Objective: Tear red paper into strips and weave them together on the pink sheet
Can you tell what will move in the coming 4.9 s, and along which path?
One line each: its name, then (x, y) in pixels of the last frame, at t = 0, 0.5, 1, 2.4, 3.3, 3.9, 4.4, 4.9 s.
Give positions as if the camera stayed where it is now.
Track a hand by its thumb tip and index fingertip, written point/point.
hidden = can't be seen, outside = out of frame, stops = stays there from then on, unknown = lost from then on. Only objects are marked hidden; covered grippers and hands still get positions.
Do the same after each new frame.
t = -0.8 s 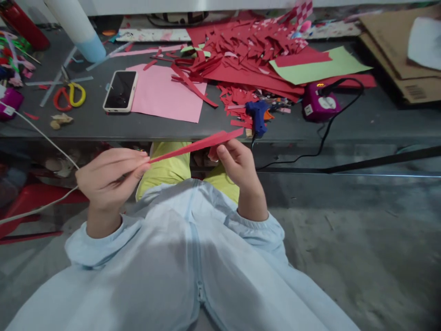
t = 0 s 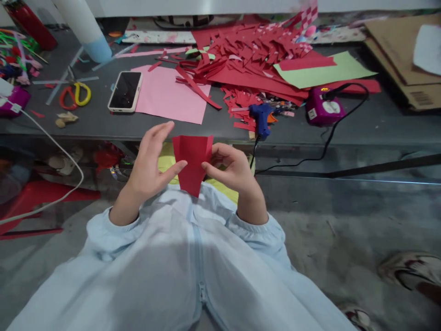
wide red paper piece: (192, 164) (183, 172) (186, 173) (192, 174) (193, 174) (190, 171) (193, 173) (189, 170)
left hand: (187, 165)/(178, 124) (191, 145)/(184, 147) (192, 135)/(187, 140) (193, 139)/(185, 140) (190, 140)/(181, 141) stops
right hand: (200, 166)/(201, 163) (195, 149)/(195, 144) (193, 137)/(194, 139) (193, 139)/(196, 142) (193, 138)/(194, 141) (192, 140)/(194, 144) (194, 139)/(195, 142) (192, 143)/(194, 146)

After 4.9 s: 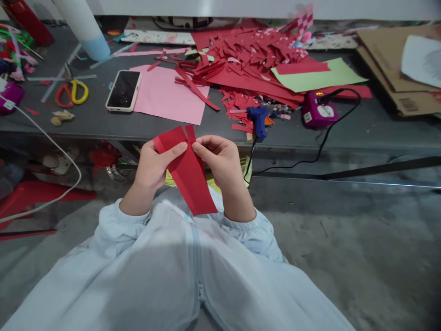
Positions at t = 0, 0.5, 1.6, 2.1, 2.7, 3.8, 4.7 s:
wide red paper piece: (188, 171) (190, 174) (186, 127) (179, 112) (177, 113) (173, 102) (171, 92)
torn red paper strip: hidden hidden (191, 95) (185, 85) (184, 84) (185, 78) (187, 85)
left hand: (189, 143)/(181, 144) (189, 141)/(180, 142) (191, 108)/(183, 110) (185, 99)/(178, 102) (183, 99)/(176, 103) (186, 104)/(179, 106) (186, 105)/(180, 108)
right hand: (192, 144)/(193, 147) (192, 140)/(194, 143) (191, 105)/(192, 113) (185, 96)/(188, 105) stops

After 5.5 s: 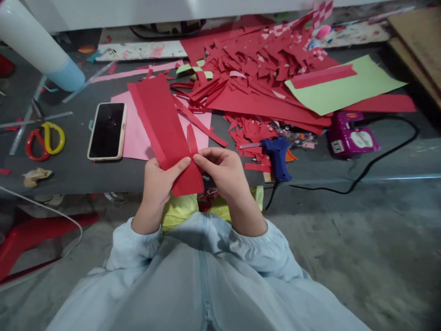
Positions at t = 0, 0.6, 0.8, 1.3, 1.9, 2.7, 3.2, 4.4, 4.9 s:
wide red paper piece: (166, 133) (155, 126) (160, 124) (151, 123) (140, 119) (128, 119) (126, 123) (123, 115) (117, 110)
torn red paper strip: (192, 141) (191, 140) (190, 140) (193, 138) (190, 139) (184, 136) (182, 138) (185, 140) (181, 141)
left hand: (191, 158)/(182, 154) (187, 153)/(180, 155) (190, 158)/(181, 153) (189, 154)/(181, 155) (190, 159)/(179, 151) (186, 157)/(175, 151) (183, 157)/(171, 150) (185, 160)/(176, 156) (186, 163)/(178, 160)
right hand: (191, 157)/(194, 160) (190, 158)/(193, 160) (192, 159)/(194, 160) (194, 154)/(195, 155) (190, 159)/(194, 160) (188, 155)/(191, 157) (185, 158)/(189, 157) (184, 157)/(189, 158) (181, 162)/(186, 162)

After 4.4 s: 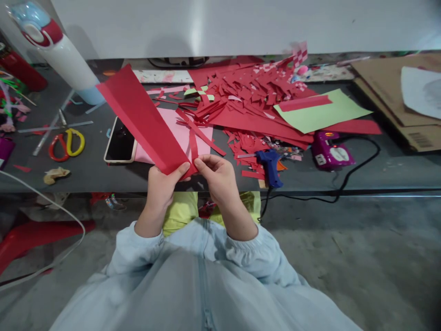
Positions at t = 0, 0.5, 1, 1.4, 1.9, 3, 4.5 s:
wide red paper piece: (145, 124) (141, 120) (145, 127) (170, 146) (166, 149) stops
torn red paper strip: (193, 146) (190, 147) (198, 147) (208, 150) (213, 154) (217, 185) (224, 191)
left hand: (192, 162)/(184, 160) (193, 164)/(185, 163) (187, 161)/(175, 161) (183, 164)/(166, 148) (155, 165)/(145, 153) (228, 182)/(223, 190) (225, 197)/(226, 201)
right hand: (192, 160)/(195, 161) (190, 163)/(193, 165) (200, 161)/(203, 157) (223, 161)/(226, 154) (239, 172)/(235, 170) (225, 219)/(229, 225) (222, 171)/(233, 164)

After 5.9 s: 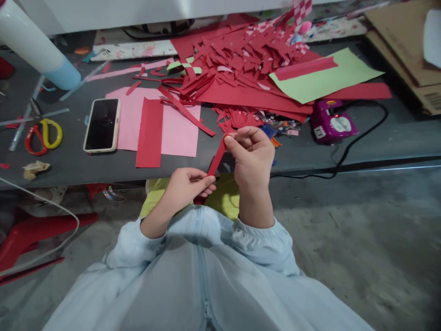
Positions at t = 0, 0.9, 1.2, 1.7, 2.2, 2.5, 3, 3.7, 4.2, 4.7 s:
torn red paper strip: (216, 161) (165, 114) (161, 123) (159, 110) stops
long red paper strip: (191, 117) (191, 117) (191, 117) (176, 114) (181, 93) (229, 78) hidden hidden hidden hidden
crossed red paper strips: hidden (173, 107) (173, 107) (164, 107) (172, 105) (173, 105) (177, 107) (177, 107) (172, 97) (169, 89)
left hand: (219, 179)/(215, 184) (154, 122)/(146, 138) (154, 122)/(149, 132) (153, 103)/(150, 114) (155, 100)/(153, 111) (156, 100)/(153, 112) (158, 106)/(163, 107) (163, 104)/(169, 99) (165, 96)/(169, 85) (164, 92)/(165, 100)
right hand: (224, 136)/(237, 135) (199, 104)/(200, 101) (187, 92)/(188, 97) (179, 115)/(183, 114) (187, 98)/(188, 103) (225, 75)/(232, 71) (191, 101)/(191, 98) (188, 107)/(186, 105) (173, 96)/(174, 100) (164, 81)/(169, 82)

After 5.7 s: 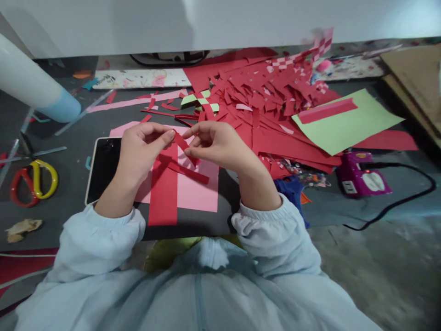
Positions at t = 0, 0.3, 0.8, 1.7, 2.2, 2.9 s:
crossed red paper strips: (184, 145) (183, 140) (185, 131) (187, 136) (188, 160) (187, 159)
left hand: (174, 133)/(174, 135) (170, 134)/(168, 134) (168, 129)/(165, 137) (172, 138)/(169, 143) (183, 152)/(179, 154) (185, 152)/(180, 154)
right hand: (185, 154)/(183, 142) (190, 144)/(186, 141) (195, 136)/(199, 141) (199, 136)/(201, 140) (185, 155)/(187, 153) (189, 152)/(188, 152)

